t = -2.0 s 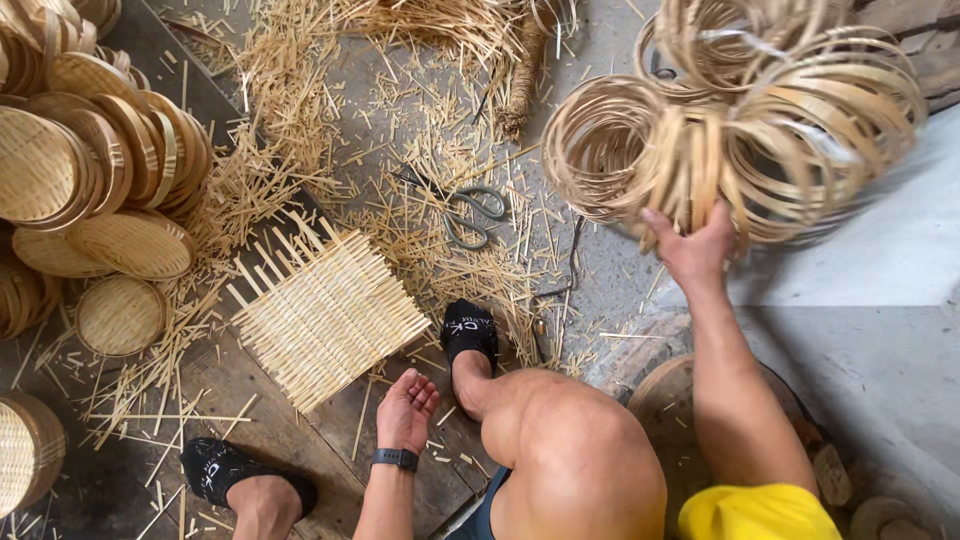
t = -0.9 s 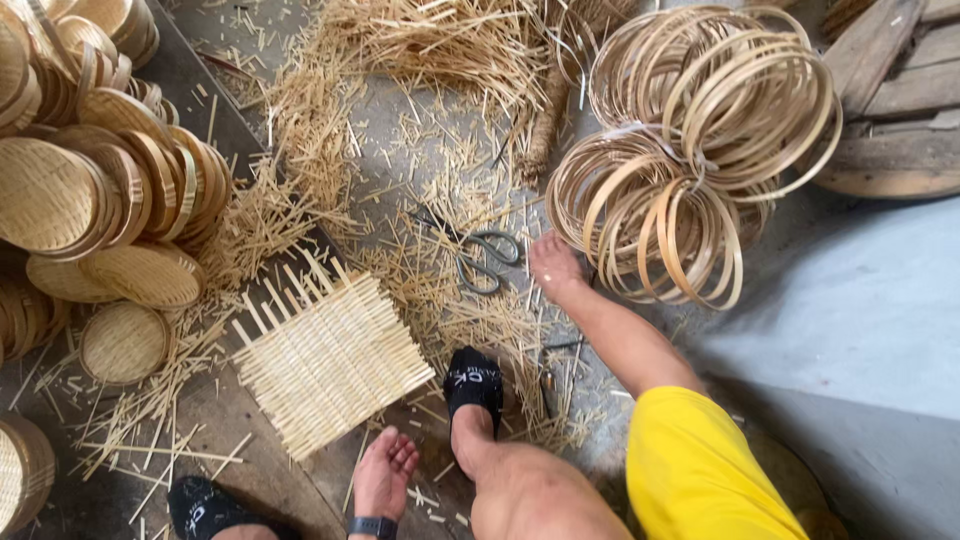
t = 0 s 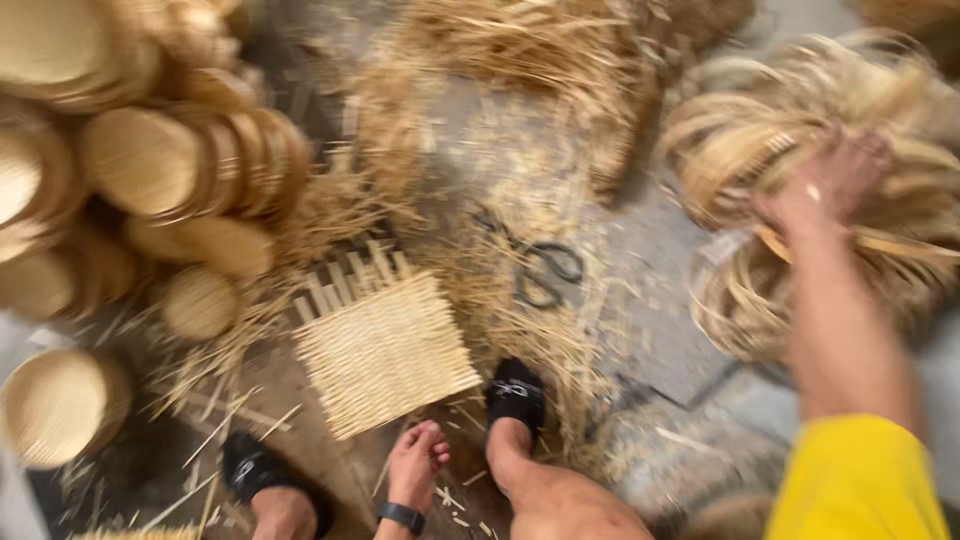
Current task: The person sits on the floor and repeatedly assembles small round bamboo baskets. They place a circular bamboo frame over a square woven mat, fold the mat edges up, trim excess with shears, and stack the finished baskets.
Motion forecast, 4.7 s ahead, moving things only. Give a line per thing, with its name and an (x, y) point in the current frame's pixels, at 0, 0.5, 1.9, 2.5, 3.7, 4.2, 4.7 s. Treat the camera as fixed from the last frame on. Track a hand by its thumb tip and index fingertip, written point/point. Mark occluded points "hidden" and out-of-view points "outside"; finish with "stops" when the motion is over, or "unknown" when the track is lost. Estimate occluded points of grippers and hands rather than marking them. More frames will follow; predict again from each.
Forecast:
bundle of bamboo hoops: (818, 187) (733, 245) (783, 253) (783, 253) (783, 253) (772, 236) (743, 229)
metal shears: (530, 260) (530, 260) (642, 325) (657, 249) (562, 369) (563, 330) (563, 330)
left hand: (432, 423)/(434, 420) (454, 408)/(454, 407) (479, 445)/(478, 454) (461, 441)/(460, 450) (454, 438)/(453, 446) (446, 436)/(446, 443) (451, 433)/(450, 438)
right hand: (738, 195)/(850, 106) (676, 340)/(684, 332) (654, 305)/(612, 317) (707, 227)/(661, 221) (542, 339)/(551, 348) (705, 232)/(743, 174) outside

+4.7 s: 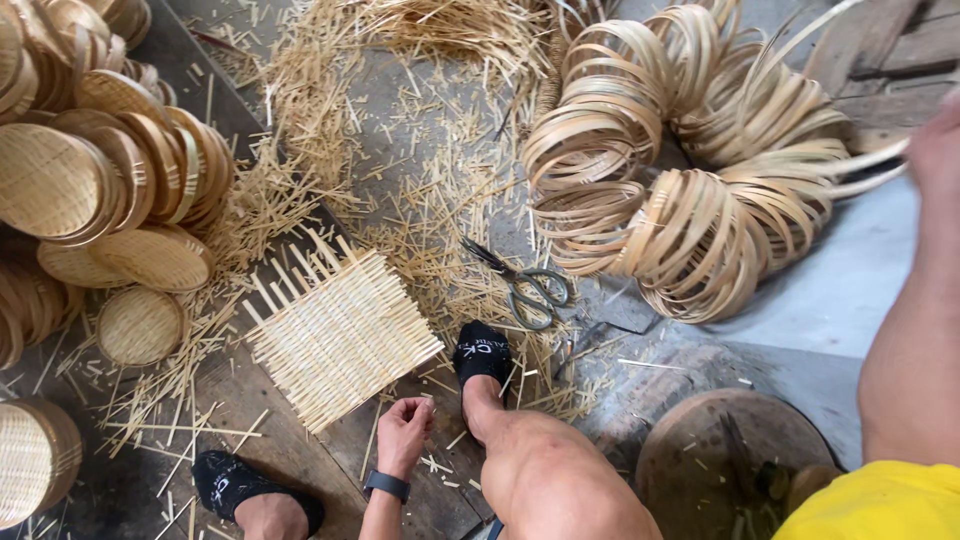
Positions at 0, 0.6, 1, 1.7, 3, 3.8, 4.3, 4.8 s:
thin bamboo hoop: (840, 98) (730, 175) (461, 265) (374, 359) (318, 332) (350, 313) stops
left hand: (429, 398)/(430, 403) (434, 365)/(435, 367) (322, 234)/(375, 226) (242, 274)/(301, 330) (221, 298)/(231, 325) (301, 336)/(288, 331) (305, 337)/(295, 337) (306, 336)/(296, 337)
right hand: (884, 141)/(916, 129) (819, 143)/(805, 150) (474, 165)/(459, 155) (298, 331)/(287, 323) (317, 227)/(368, 250) (388, 276)/(389, 266) stops

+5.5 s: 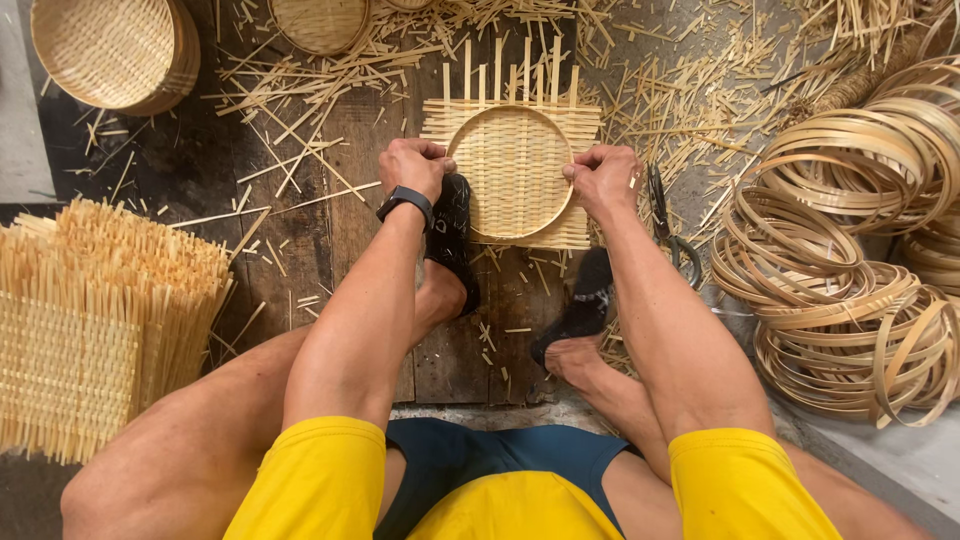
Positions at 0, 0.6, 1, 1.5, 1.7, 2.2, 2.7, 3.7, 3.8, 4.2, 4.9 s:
metal shears: (670, 233) (670, 233) (670, 233) (670, 233) (670, 233) (670, 233) (670, 233) (645, 251) (647, 261) (619, 233) (579, 186)
woven bamboo mat: (510, 171) (519, 161) (519, 161) (515, 156) (515, 157) (514, 170) (518, 172) (528, 185) (534, 170) (533, 172) (536, 187)
thin bamboo hoop: (510, 171) (517, 178) (519, 183) (514, 185) (512, 190) (505, 194) (507, 187) (503, 197) (508, 185) (510, 189) (516, 201)
left hand: (446, 162)/(440, 154) (486, 130)/(484, 110) (516, 122)/(518, 110) (512, 119)/(508, 122) (509, 126)/(505, 130) (521, 120)/(514, 134) (534, 166)/(524, 116) (543, 213)/(514, 154) (541, 218)/(524, 156) (529, 234)/(526, 155) (515, 246)/(542, 174)
right hand: (569, 170)/(574, 164) (498, 235)/(520, 145) (482, 243)/(483, 177) (517, 150)/(521, 119) (532, 127)/(528, 122) (547, 125)/(544, 164) (653, 82)/(627, 105) (636, 287)/(650, 274) (630, 289)/(644, 278) (612, 250)/(641, 237) (607, 201)/(627, 189)

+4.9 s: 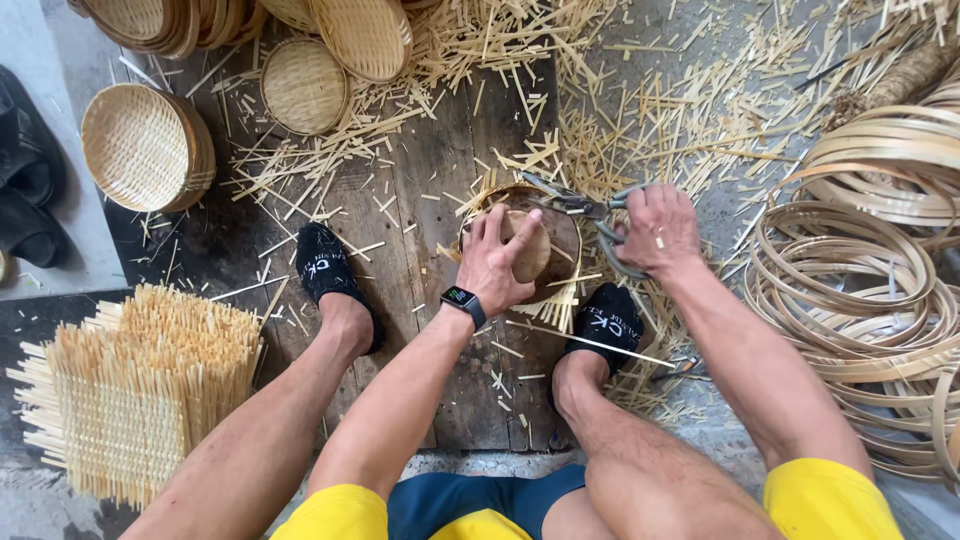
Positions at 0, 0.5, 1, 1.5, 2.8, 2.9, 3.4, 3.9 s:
woven bamboo mat: (519, 243) (508, 248) stops
thin bamboo hoop: (519, 243) (508, 248) stops
left hand: (525, 287)/(541, 214) (517, 288)/(536, 217) (532, 280)/(534, 217) (528, 288)/(530, 213) (541, 274)/(511, 203) (534, 279)/(522, 205) (535, 279)/(533, 213) (514, 295)/(545, 239)
right hand: (629, 225)/(649, 210) (633, 218)/(649, 211) (627, 229)/(642, 214) (630, 216)/(643, 207) (625, 222)/(652, 203) (615, 229)/(645, 203) (610, 219)/(637, 201) (616, 216)/(638, 203)

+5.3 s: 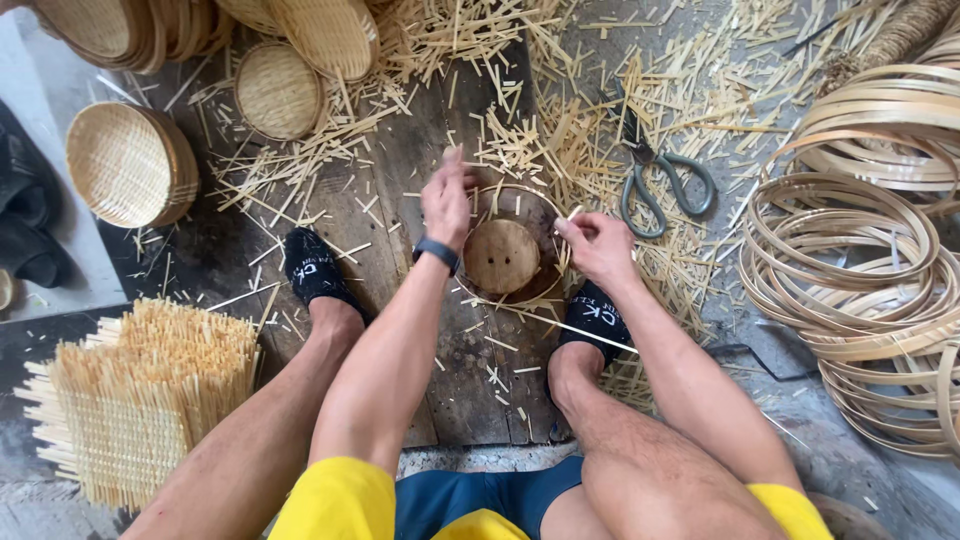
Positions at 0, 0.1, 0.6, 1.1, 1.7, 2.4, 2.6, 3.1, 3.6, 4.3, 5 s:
woven bamboo mat: (509, 245) (507, 243) (512, 238) (514, 230) (509, 205) (436, 213) (455, 187) (88, 128) (95, 132) (71, 136) (77, 130)
thin bamboo hoop: (509, 245) (507, 243) (512, 238) (514, 230) (509, 205) (436, 213) (455, 187) (88, 128) (95, 132) (71, 136) (77, 130)
round wooden mold: (506, 249) (504, 248) (509, 238) (513, 233) (524, 230) (581, 246) (569, 241) (561, 229) (551, 224) (451, 191) (438, 196)
left hand: (456, 154)/(464, 163) (447, 193)/(446, 201) (458, 227)/(455, 226) (494, 272)/(494, 265) (471, 226)/(475, 215) (485, 241)/(471, 211) (465, 261)/(475, 236) (191, 183)/(176, 153) (192, 185)/(181, 157) (163, 358)/(74, 324) (174, 173)/(151, 152)
right hand: (556, 231)/(566, 231) (557, 248)/(564, 247) (565, 249)/(565, 245) (560, 258)/(568, 261) (518, 264)/(549, 213) (624, 262)/(600, 225) (622, 257)/(600, 215) (640, 239)/(627, 196) (644, 232)/(633, 189) (552, 186)/(541, 173) (604, 276)/(599, 265)

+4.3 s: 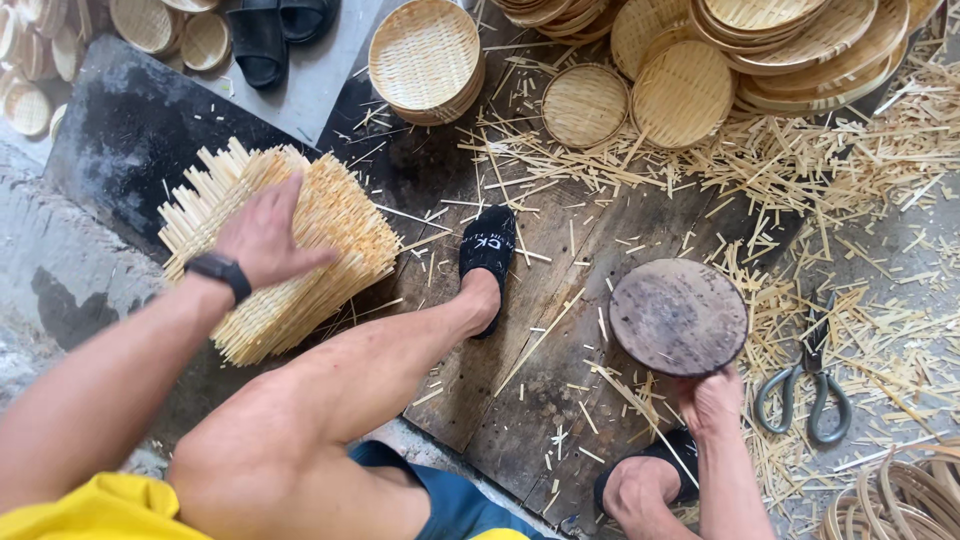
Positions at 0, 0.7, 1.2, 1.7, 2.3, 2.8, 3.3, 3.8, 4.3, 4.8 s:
woven bamboo mat: (255, 247) (255, 247) (255, 247) (255, 247) (255, 241) (300, 179) (678, 331) (668, 337) (693, 361) (693, 361)
thin bamboo hoop: hidden hidden hidden hidden hidden hidden hidden hidden outside (856, 495)
left hand: (329, 247)/(295, 172) (442, 120)/(442, 95) (433, 116)/(440, 115) (419, 109)/(425, 87) (291, 302)/(267, 272) (297, 206)/(301, 207) (620, 383)/(649, 351) (594, 299)/(576, 274) (596, 264)/(559, 213) (805, 384)/(814, 389)
right hand: (705, 351)/(699, 333) (690, 448)/(690, 437) (682, 444)/(685, 435) (679, 435)/(682, 428) (684, 365)/(672, 370) (701, 395)/(680, 385) (708, 364)/(710, 356) (704, 367)/(718, 362) outside outside

